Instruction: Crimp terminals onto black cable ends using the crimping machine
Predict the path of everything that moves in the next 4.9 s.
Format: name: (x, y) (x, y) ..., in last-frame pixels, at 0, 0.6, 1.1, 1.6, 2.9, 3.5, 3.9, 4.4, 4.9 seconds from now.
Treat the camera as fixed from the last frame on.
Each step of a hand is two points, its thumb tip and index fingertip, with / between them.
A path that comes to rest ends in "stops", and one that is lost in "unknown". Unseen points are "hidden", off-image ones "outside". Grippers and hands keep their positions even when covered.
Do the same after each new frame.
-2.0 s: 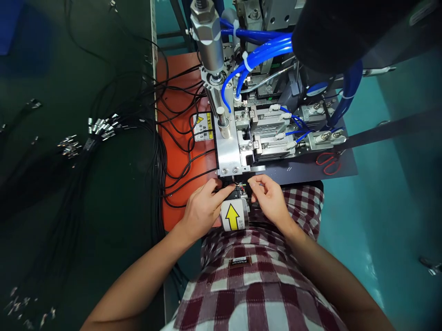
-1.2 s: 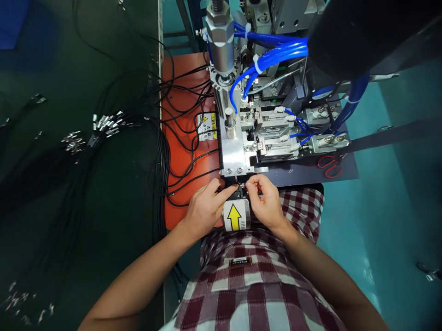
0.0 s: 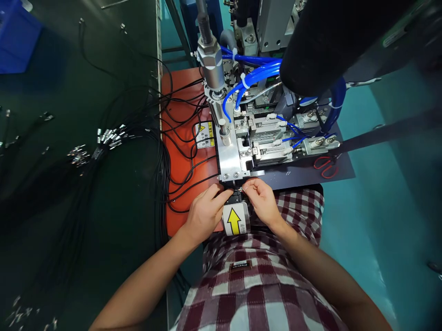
black cable: (178, 211) (181, 211) (180, 211) (185, 214) (186, 213) (188, 215) (185, 218) (185, 228) (176, 209)
left hand: (224, 198)/(233, 192) (225, 198)/(234, 192) (225, 199)/(234, 192) (225, 199)/(235, 191) (226, 201)/(235, 191) (222, 202)/(236, 191) (226, 201)/(238, 190) (228, 200)/(239, 191) (212, 219)/(209, 198)

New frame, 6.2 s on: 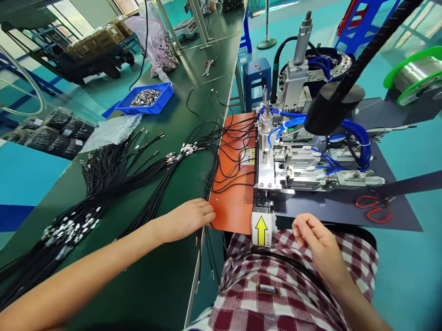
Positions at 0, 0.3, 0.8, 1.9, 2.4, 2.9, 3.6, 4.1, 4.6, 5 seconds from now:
black cable: (208, 204) (232, 196) (224, 212) stops
left hand: (210, 219)/(213, 223) (257, 217)/(262, 218) (259, 230)/(265, 224) (282, 215)/(274, 220) (277, 213)/(278, 219) (276, 214)/(276, 219) (273, 209)/(274, 215) (275, 210)/(271, 214) (273, 209)/(270, 214) (275, 216)/(275, 217)
right hand: (298, 220)/(297, 231) (282, 228)/(282, 221) (271, 219)/(268, 220) (284, 216)/(283, 218) (287, 209)/(283, 215) (281, 214)/(280, 218) (274, 216)/(275, 223) (274, 218)/(274, 223) (277, 212)/(276, 213) (274, 210)/(276, 220)

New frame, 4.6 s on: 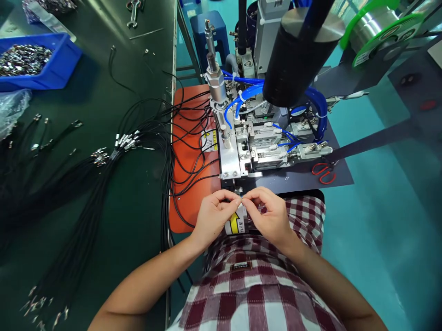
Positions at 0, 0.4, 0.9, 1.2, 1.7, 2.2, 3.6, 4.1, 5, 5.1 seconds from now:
left hand: (242, 198)/(239, 203) (244, 205)/(244, 206) (238, 201)/(239, 195) (229, 196)/(238, 194) stops
right hand: (245, 200)/(244, 202) (243, 198)/(246, 208) (245, 193)/(249, 200) (244, 187)/(248, 194) (242, 186)/(245, 192) stops

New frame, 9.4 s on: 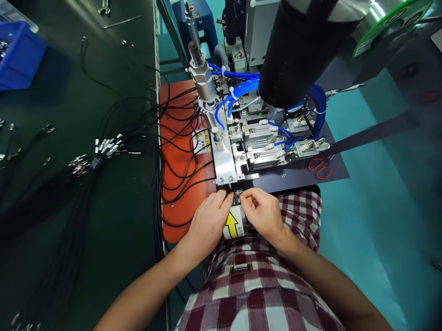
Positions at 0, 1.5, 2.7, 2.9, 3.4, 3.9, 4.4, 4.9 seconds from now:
black cable: (175, 225) (180, 221) (190, 243) (188, 242) (183, 245) (165, 212) stops
left hand: (225, 207)/(232, 194) (228, 206)/(236, 194) (226, 207)/(236, 193) (227, 205)/(236, 194) (227, 205)/(236, 193) (212, 222)/(207, 200) (207, 204)/(207, 185) (178, 258)/(184, 261)
right hand: (243, 197)/(242, 202) (240, 185)/(241, 192) (245, 187)/(243, 193) (243, 189)/(244, 193) (240, 187)/(242, 194) (239, 187)/(241, 194) (265, 190)/(259, 193) (279, 198)/(274, 201)

